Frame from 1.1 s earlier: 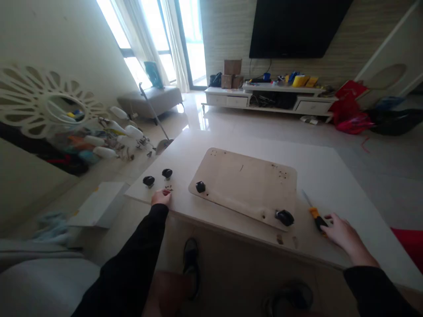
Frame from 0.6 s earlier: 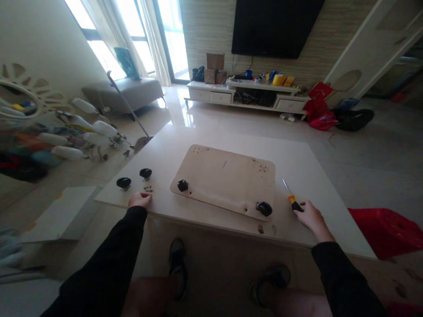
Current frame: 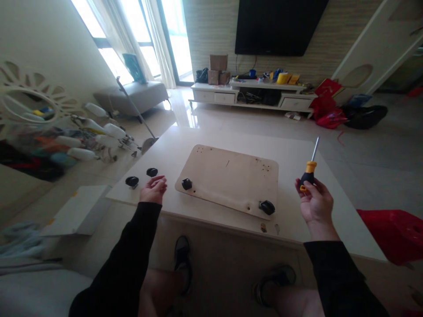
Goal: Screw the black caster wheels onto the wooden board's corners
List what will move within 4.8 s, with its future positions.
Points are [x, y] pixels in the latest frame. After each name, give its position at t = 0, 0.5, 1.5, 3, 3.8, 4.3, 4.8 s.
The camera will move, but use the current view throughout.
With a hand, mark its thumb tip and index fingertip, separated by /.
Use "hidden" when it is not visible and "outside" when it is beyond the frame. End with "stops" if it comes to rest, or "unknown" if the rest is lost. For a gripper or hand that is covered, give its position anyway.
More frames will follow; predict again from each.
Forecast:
yellow and black screwdriver: [311, 167] [300, 169] [277, 181] [271, 186] stops
right hand: [304, 183]/[313, 180] [308, 182]/[308, 179] [294, 180]/[296, 181] [292, 177]/[290, 182] [298, 178]/[293, 182] [304, 179]/[295, 181] [302, 179]/[294, 182]

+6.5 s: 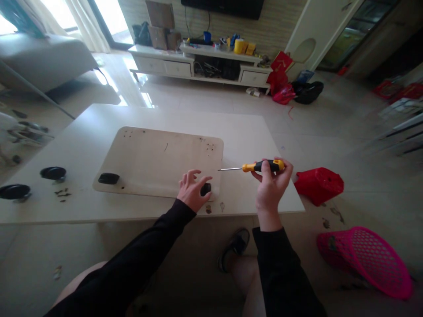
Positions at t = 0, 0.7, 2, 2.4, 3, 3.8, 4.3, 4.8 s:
yellow and black screwdriver: [251, 167] [242, 168] [243, 159] [237, 159] [234, 154] [226, 170] [221, 173] [214, 192]
wooden board: [163, 162] [163, 162] [165, 165] [164, 163] [167, 153] [171, 154] [172, 154] [173, 161]
small metal screw: [219, 170] [220, 175] [211, 144] [206, 143] [225, 126] [232, 138] [223, 144] [222, 160]
left hand: [208, 193]/[209, 182] [195, 189]/[197, 175] [153, 184]/[148, 186] [151, 182]/[147, 184] [153, 173]/[147, 173] [154, 171]/[150, 173] [156, 173]/[154, 175] unknown
right hand: [264, 161]/[275, 160] [247, 163]/[257, 155] [260, 157]/[260, 162] [255, 155]/[254, 163] [237, 162]/[241, 160] [211, 168]/[222, 171] [207, 175]/[219, 176] [195, 191]/[211, 196]

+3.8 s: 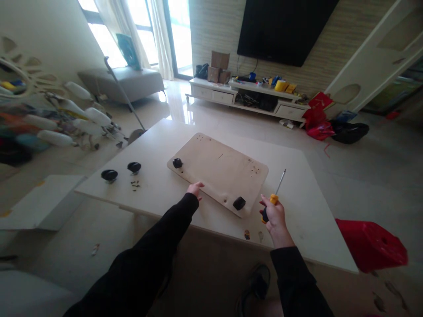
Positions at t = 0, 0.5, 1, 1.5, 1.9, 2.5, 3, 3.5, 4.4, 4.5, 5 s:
yellow and black screwdriver: [274, 199] [264, 200] [257, 217] [282, 198] [279, 196] [290, 205] [299, 214] [267, 206] [265, 196] [267, 198] [274, 194]
wooden board: [219, 171] [219, 171] [220, 177] [222, 178] [223, 178] [231, 180] [250, 180] [227, 174] stops
small metal screw: [285, 171] [271, 173] [269, 188] [297, 169] [293, 168] [308, 181] [330, 196] [277, 174] [270, 165] [269, 166] [282, 164]
right hand: [259, 193]/[267, 199] [250, 198]/[259, 202] [240, 212]/[250, 220] [270, 193]/[273, 194] [266, 191]/[270, 190] [276, 202]/[281, 197] [285, 210]/[293, 208] [254, 204]/[255, 204] [249, 195]/[255, 193] [251, 198]/[256, 195] [258, 192]/[263, 193]

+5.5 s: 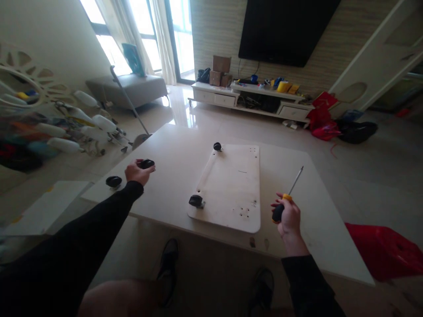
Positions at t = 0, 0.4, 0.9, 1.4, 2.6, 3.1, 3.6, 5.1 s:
yellow and black screwdriver: [287, 197] [289, 199] [299, 193] [293, 190] [291, 193] [292, 192] [292, 192] [313, 204]
black caster wheel: [147, 165] [227, 203] [241, 207] [246, 208] stops
small metal screw: [302, 167] [299, 163] [298, 155] [289, 155] [286, 157] [287, 158] [284, 157] [260, 208]
left hand: [155, 168]/[146, 164] [234, 208]/[226, 197] [246, 214]/[241, 203] [248, 216]/[248, 202] [246, 209]/[244, 199] [248, 212]/[248, 202] [249, 212]/[248, 202] [247, 216]/[249, 200]
right hand: [277, 197]/[277, 196] [283, 204]/[288, 199] [297, 201]/[303, 200] [292, 199]/[299, 199] [290, 200]/[297, 200] [291, 200]/[298, 200] [293, 200]/[300, 200] [331, 202]/[345, 191]

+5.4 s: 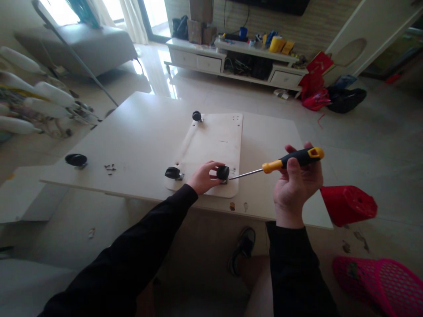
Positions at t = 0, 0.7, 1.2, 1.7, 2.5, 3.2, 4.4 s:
yellow and black screwdriver: [276, 166] [251, 165] [245, 165] [232, 163] [223, 160] [222, 166] [220, 166]
right hand: [287, 159]/[305, 145] [247, 166]/[269, 143] [237, 169]/[260, 143] [227, 169]/[245, 139] [225, 164]/[225, 143] [223, 166]/[225, 151] [226, 167]/[222, 151]

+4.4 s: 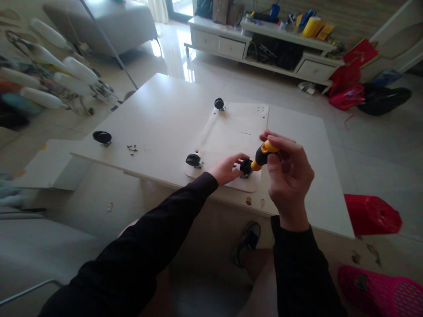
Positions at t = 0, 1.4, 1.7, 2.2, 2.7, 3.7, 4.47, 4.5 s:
right hand: [268, 158]/[267, 141] [258, 160]/[274, 143] [261, 159]/[278, 139] [258, 161]/[275, 140] [263, 159]/[273, 137] [256, 159]/[270, 137] [263, 161]/[274, 139] [263, 161]/[275, 138]

